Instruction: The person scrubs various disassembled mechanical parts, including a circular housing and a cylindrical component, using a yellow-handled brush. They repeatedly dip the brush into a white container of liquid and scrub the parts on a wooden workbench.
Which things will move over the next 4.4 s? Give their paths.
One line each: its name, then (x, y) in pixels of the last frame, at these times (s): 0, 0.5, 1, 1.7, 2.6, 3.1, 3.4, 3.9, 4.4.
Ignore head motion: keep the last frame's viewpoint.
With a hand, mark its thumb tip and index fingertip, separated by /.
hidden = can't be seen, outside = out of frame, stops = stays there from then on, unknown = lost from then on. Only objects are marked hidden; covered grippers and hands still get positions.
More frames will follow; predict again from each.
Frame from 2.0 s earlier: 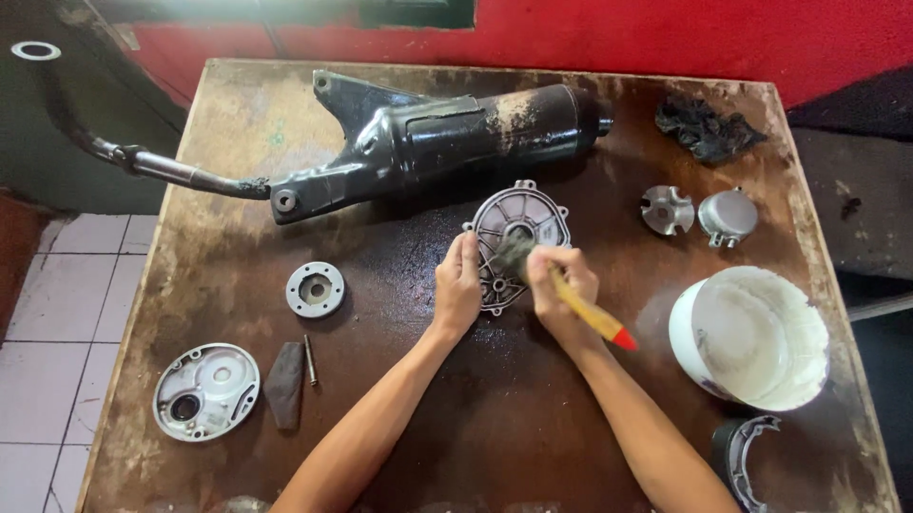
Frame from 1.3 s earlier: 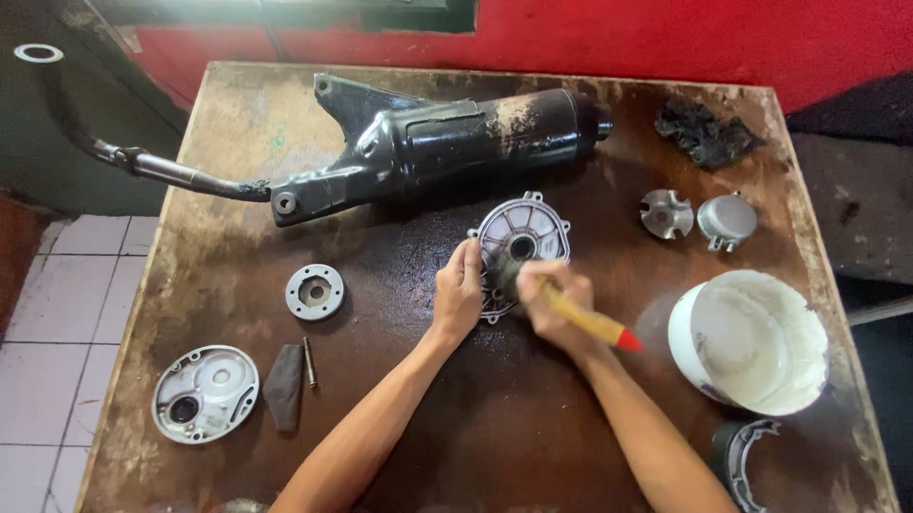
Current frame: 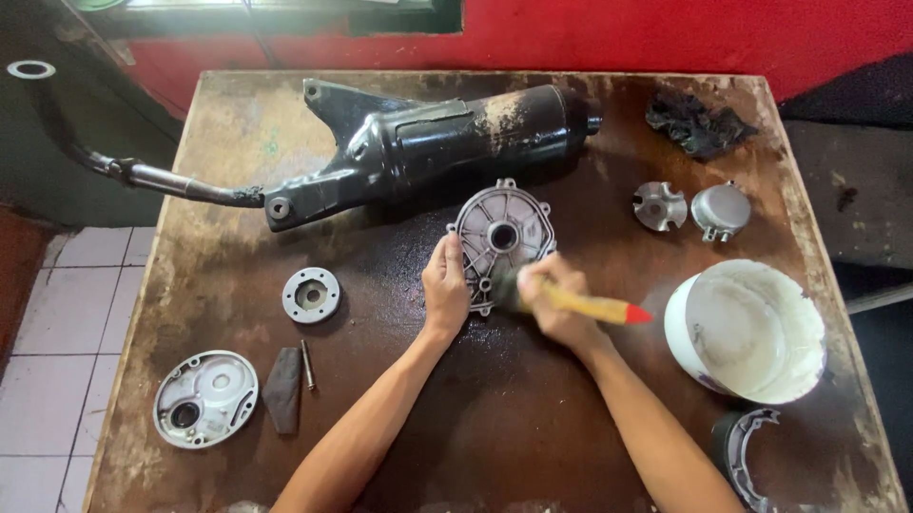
yellow-handled brush with red tip: (568, 301) (557, 310) (561, 307) (570, 295) (575, 289) (553, 308) (560, 303) (553, 316) (555, 308)
right hand: (526, 281)/(527, 282) (507, 300)/(514, 300) (525, 278)/(530, 277) (526, 274)/(530, 280) (535, 262)/(540, 265) (509, 291)/(509, 289) (514, 278)/(518, 278) (506, 290)/(512, 288) (513, 278)/(516, 283)

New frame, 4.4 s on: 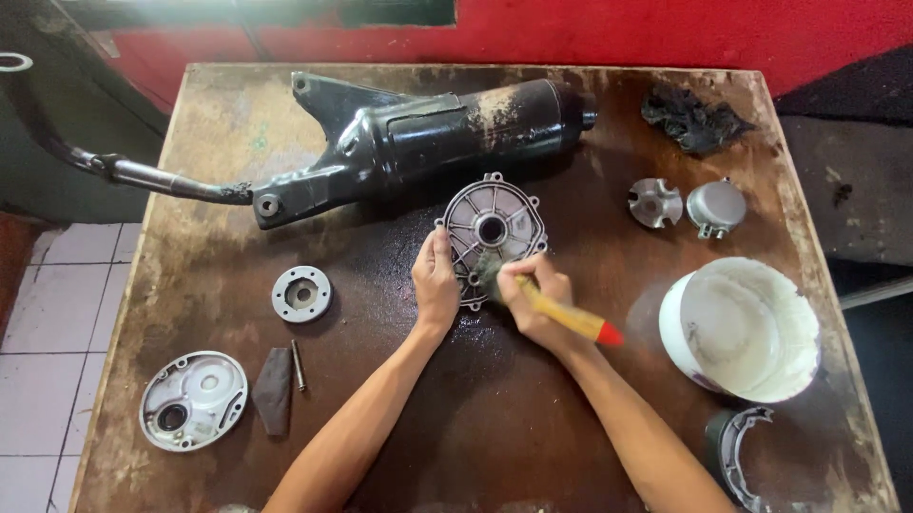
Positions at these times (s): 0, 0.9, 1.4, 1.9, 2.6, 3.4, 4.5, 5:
right hand: (505, 275)/(509, 280) (514, 254)/(508, 251) (495, 275)/(495, 275) (498, 277)/(500, 275) (495, 271)/(497, 268) (518, 264)/(520, 267) (512, 270)/(512, 276) (500, 289)/(508, 285)

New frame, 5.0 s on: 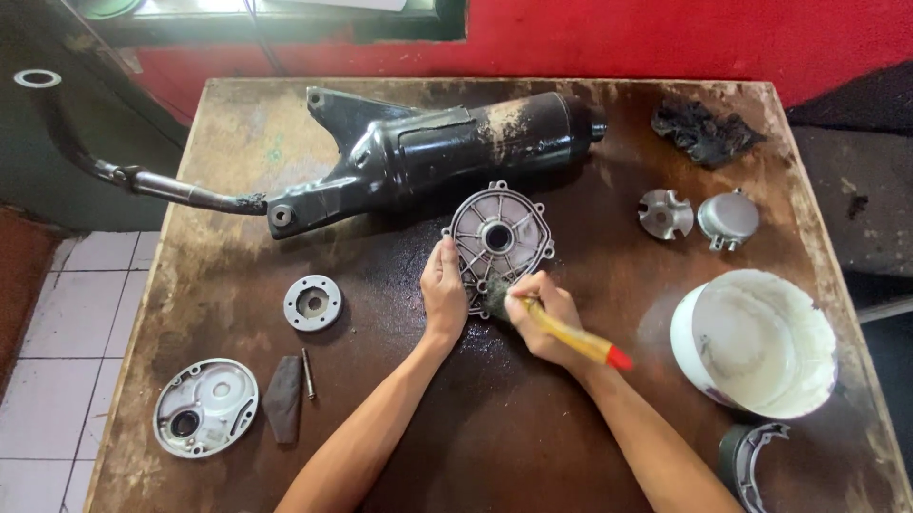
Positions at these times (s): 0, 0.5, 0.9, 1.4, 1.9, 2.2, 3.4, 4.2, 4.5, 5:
yellow-handled brush with red tip: (553, 326) (553, 325) (570, 300) (558, 314) (554, 325) (552, 325) (580, 298) stops
right hand: (509, 303)/(517, 299) (509, 304)/(520, 296) (528, 275)/(538, 272) (516, 292)/(527, 282) (511, 302)/(525, 293) (517, 294)/(525, 292) (545, 263)/(553, 262) (542, 269)/(547, 268) stops

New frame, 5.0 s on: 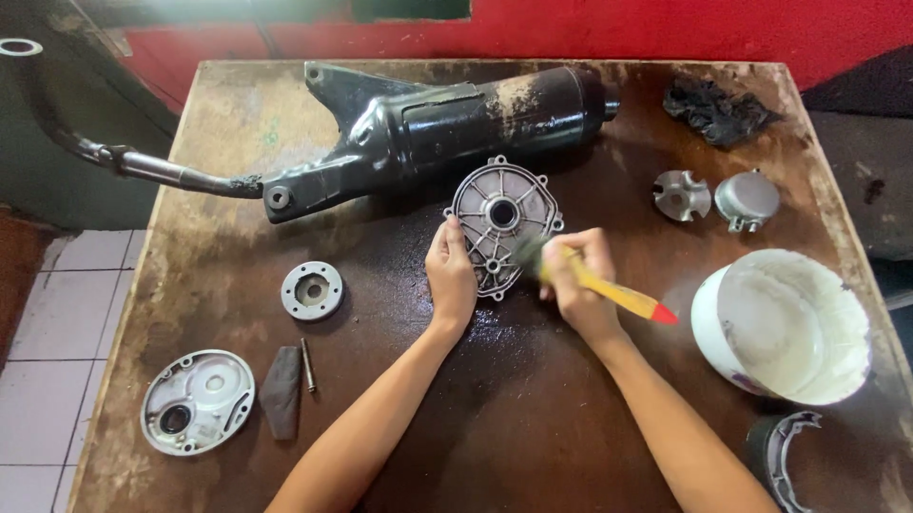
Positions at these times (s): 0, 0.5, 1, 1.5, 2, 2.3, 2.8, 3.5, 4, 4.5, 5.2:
ribbed silver gear housing cover: (501, 225) (508, 228) (507, 234) (508, 231) (498, 224) (499, 227) (508, 229) (523, 243) (525, 251) stops
yellow-handled brush with red tip: (593, 284) (585, 290) (578, 304) (575, 307) (577, 298) (576, 299) (595, 282) (585, 285) (613, 295) (835, 324) (565, 286)
left hand: (452, 220)/(473, 241) (458, 222)/(482, 236) (459, 224)/(481, 237) (460, 222)/(483, 233) (449, 220)/(471, 238) (450, 224)/(472, 243) (461, 225)/(477, 248) (477, 230)/(499, 235) (487, 232)/(500, 244) (485, 228)/(497, 253) (483, 230)/(500, 238)
right hand: (552, 248)/(555, 249) (534, 268)/(541, 266) (524, 284)/(534, 274) (524, 286)/(530, 274) (535, 270)/(541, 269) (527, 279)/(531, 279) (558, 248)/(561, 248) (537, 267)/(533, 263) (588, 275)/(591, 275) (803, 323)/(813, 324) (515, 261)/(514, 263)

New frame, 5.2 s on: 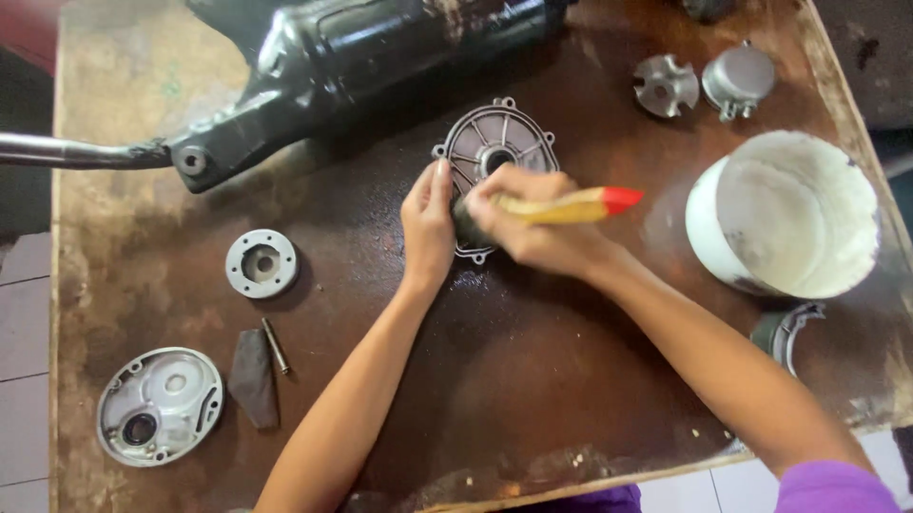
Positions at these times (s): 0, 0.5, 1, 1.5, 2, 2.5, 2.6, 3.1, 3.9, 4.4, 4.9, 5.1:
ribbed silver gear housing cover: (495, 177) (483, 169) (467, 158) (464, 154) (468, 162) (474, 165) (476, 160) (476, 163) (476, 169) (470, 162) (487, 172) (495, 173)
yellow-handled brush with red tip: (542, 211) (540, 216) (571, 216) (566, 217) (565, 219) (565, 227) (579, 197) (573, 212) (576, 214) (574, 208) (577, 191) (574, 190)
left hand: (440, 162)/(462, 169) (429, 165)/(452, 163) (414, 164)/(440, 178) (406, 163)/(436, 166) (411, 161)/(440, 179) (417, 163)/(445, 173) (422, 163)/(450, 173) (414, 161)/(445, 178) (421, 162)/(449, 169) (415, 162)/(447, 168) (434, 162)/(459, 159) (445, 167)/(470, 176)
right hand: (481, 192)/(479, 194) (479, 197)/(477, 194) (515, 182)/(518, 182) (507, 195)/(508, 193) (515, 191)/(513, 188) (520, 189)/(525, 186) (522, 180)/(526, 180) (523, 189)/(529, 186) (532, 173)/(540, 170) (523, 183)/(528, 183) (518, 176)/(520, 174) (512, 174)/(514, 172)

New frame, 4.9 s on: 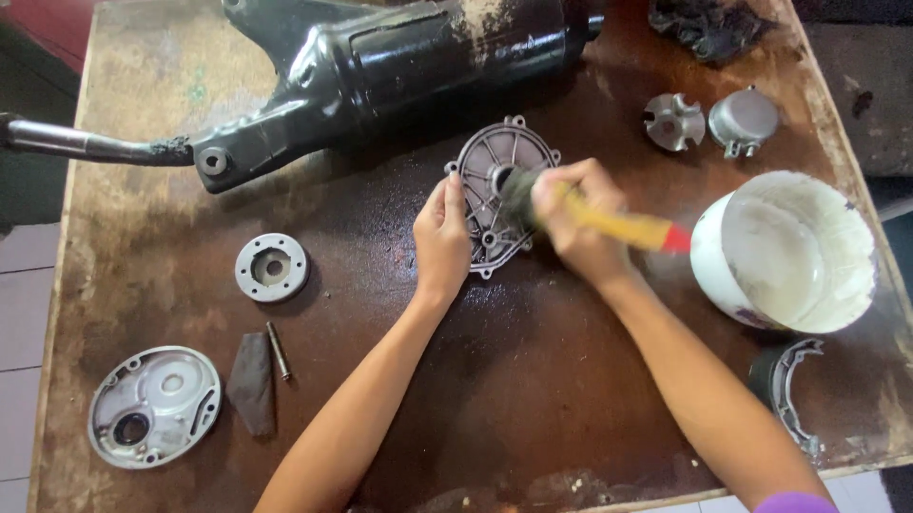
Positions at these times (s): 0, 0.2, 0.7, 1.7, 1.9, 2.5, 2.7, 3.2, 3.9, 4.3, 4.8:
ribbed silver gear housing cover: (502, 194) (509, 195) (513, 198) (487, 176) (484, 179) (457, 151) (475, 163) (516, 185) (505, 190) (505, 182) (505, 182)
yellow-handled brush with red tip: (591, 218) (588, 216) (578, 219) (589, 238) (579, 248) (583, 242) (591, 236) (551, 200) (558, 194) (586, 170) (619, 222)
left hand: (452, 181)/(475, 179) (462, 186)/(484, 196) (468, 185)/(492, 189) (445, 174)/(407, 153) (442, 178)/(450, 174) (419, 175)/(438, 190) (435, 179)/(457, 187) (483, 219)/(485, 181) (481, 196)/(485, 179) (473, 189)/(487, 176) (466, 187)/(483, 180)
right hand: (533, 200)/(535, 198) (528, 197)/(530, 195) (515, 203)/(518, 197) (527, 210)/(531, 212) (521, 217)/(526, 218) (521, 216)/(527, 220) (542, 198)/(547, 200) (483, 180)/(494, 165) (513, 154)/(516, 158) (534, 151)/(537, 153) (553, 194)/(557, 196)

